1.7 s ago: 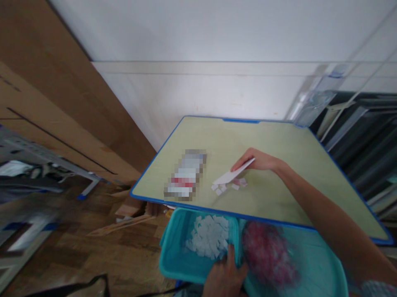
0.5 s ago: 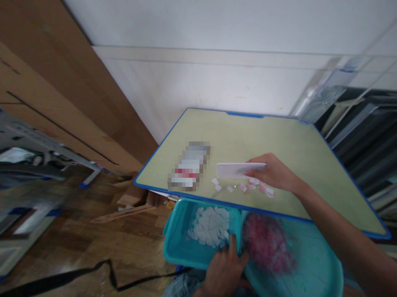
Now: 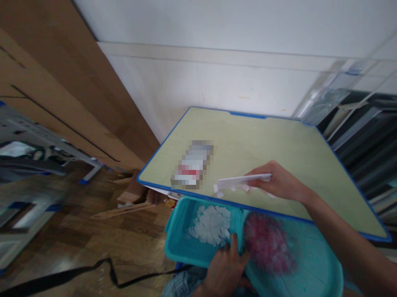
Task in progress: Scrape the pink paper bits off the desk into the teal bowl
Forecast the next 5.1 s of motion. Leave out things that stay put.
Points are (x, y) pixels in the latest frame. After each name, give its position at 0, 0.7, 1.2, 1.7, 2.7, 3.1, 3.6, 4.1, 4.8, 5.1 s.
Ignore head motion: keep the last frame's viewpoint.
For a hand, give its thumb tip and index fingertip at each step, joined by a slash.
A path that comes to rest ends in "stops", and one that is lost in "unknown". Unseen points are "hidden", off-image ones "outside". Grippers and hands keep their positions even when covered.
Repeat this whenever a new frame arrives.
white scraper card: (243, 181) (249, 179) (258, 179) (259, 184) (275, 186) (273, 183) (261, 178) (262, 195) (256, 166) (253, 179)
pink and white paper bits: (244, 188) (249, 190) (258, 192) stops
right hand: (249, 184)/(245, 187) (254, 185)/(252, 190) (262, 185)/(258, 188) (263, 192)/(261, 196) (279, 195)/(276, 198) (280, 190)/(277, 195) (267, 185)/(262, 187) (270, 199)/(273, 209) (261, 175)/(259, 180) (258, 185)/(253, 186)

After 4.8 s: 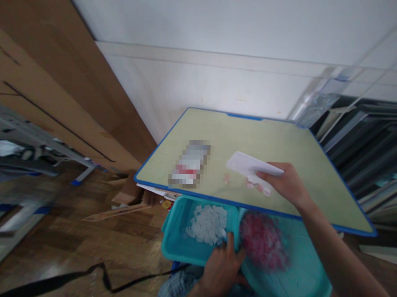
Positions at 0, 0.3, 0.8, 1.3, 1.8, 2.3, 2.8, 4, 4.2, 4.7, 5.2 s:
white scraper card: (252, 166) (250, 178) (240, 192) (277, 196) (304, 180) (309, 191) (313, 191) (306, 203) (305, 203) (301, 210) (250, 193)
pink and white paper bits: (258, 186) (258, 186) (258, 186) (258, 186) (258, 186) (265, 182) stops
left hand: (245, 291)/(243, 253) (244, 291)/(243, 253) (244, 288)/(242, 252) (241, 284)/(242, 250) (240, 285)/(242, 249) (238, 284)/(242, 249) (237, 282)/(242, 249) (240, 283)/(243, 249) (240, 284)/(242, 248) (240, 283)/(242, 249) (243, 288)/(243, 250)
right hand: (257, 174)/(255, 179) (254, 184)/(249, 185) (243, 202)/(230, 197) (281, 205)/(266, 202) (310, 187)/(305, 188) (316, 199)/(313, 201) (319, 199)/(310, 196) (313, 210)/(303, 207) (313, 211)/(302, 206) (308, 216)/(297, 214) (258, 197)/(251, 199)

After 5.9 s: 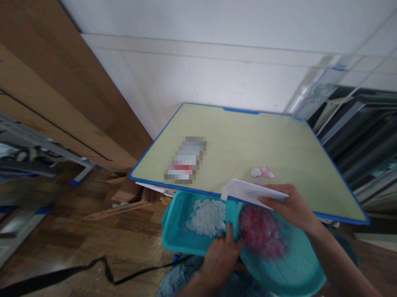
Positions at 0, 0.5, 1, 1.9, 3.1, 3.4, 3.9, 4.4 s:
white scraper card: (254, 193) (304, 179) (291, 187) (298, 186) (291, 184) (297, 186) (290, 181) (297, 184)
right hand: (258, 198)/(257, 202) (311, 190)/(306, 184) (297, 193)/(291, 191) (302, 192)/(296, 190) (293, 190)/(283, 185) (301, 192)/(293, 189) (295, 186)/(287, 183) (300, 191)/(292, 186)

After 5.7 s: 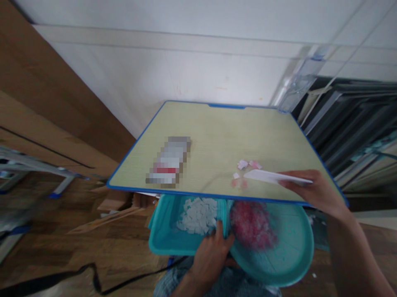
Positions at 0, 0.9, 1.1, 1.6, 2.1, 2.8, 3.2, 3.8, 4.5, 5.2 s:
white scraper card: (275, 177) (274, 174) (271, 174) (273, 176) (272, 173) (268, 167) (266, 174) (258, 184) (294, 207) (301, 204)
right hand: (279, 182)/(274, 180) (278, 179)/(272, 177) (273, 178)/(265, 176) (277, 181)/(269, 178) (273, 176)/(266, 175) (271, 172)/(264, 168) (270, 178)/(262, 175) (269, 186)/(256, 184) (310, 211)/(293, 207) (309, 213)/(294, 206)

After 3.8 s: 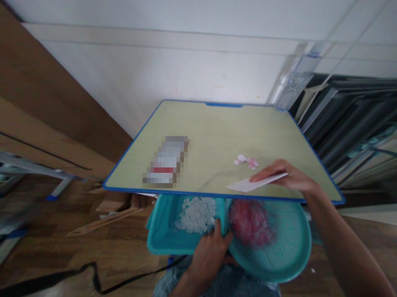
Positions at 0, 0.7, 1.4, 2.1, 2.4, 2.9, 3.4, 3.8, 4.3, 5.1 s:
white scraper card: (256, 182) (291, 204) (298, 202) (276, 174) (273, 174) (269, 180) (268, 190) (269, 197) (282, 194) (285, 198)
pink and white paper bits: (246, 161) (246, 161) (246, 161) (246, 161) (244, 164) (240, 169) stops
right hand: (266, 184)/(253, 183) (307, 208)/(291, 205) (305, 210)/(291, 204) (282, 182)/(272, 175) (274, 176)/(263, 171) (275, 184)/(262, 179) (279, 194)/(261, 191) (279, 201)/(261, 198) (291, 199)/(274, 192) (293, 203)/(278, 196)

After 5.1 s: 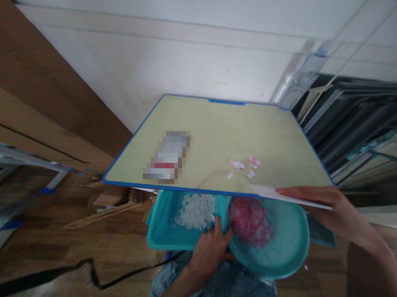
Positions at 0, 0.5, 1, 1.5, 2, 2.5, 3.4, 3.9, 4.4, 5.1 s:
white scraper card: (287, 196) (284, 193) (282, 189) (282, 179) (263, 197) (277, 195) (241, 193) (261, 186) (230, 193) (244, 189)
right hand: (295, 202)/(280, 195) (288, 198)/(274, 190) (284, 195)/(271, 188) (285, 185)/(272, 179) (267, 202)/(248, 195) (278, 199)/(265, 195) (249, 198)/(229, 191) (264, 191)/(250, 187) (234, 198)/(218, 196) (248, 194)/(237, 190)

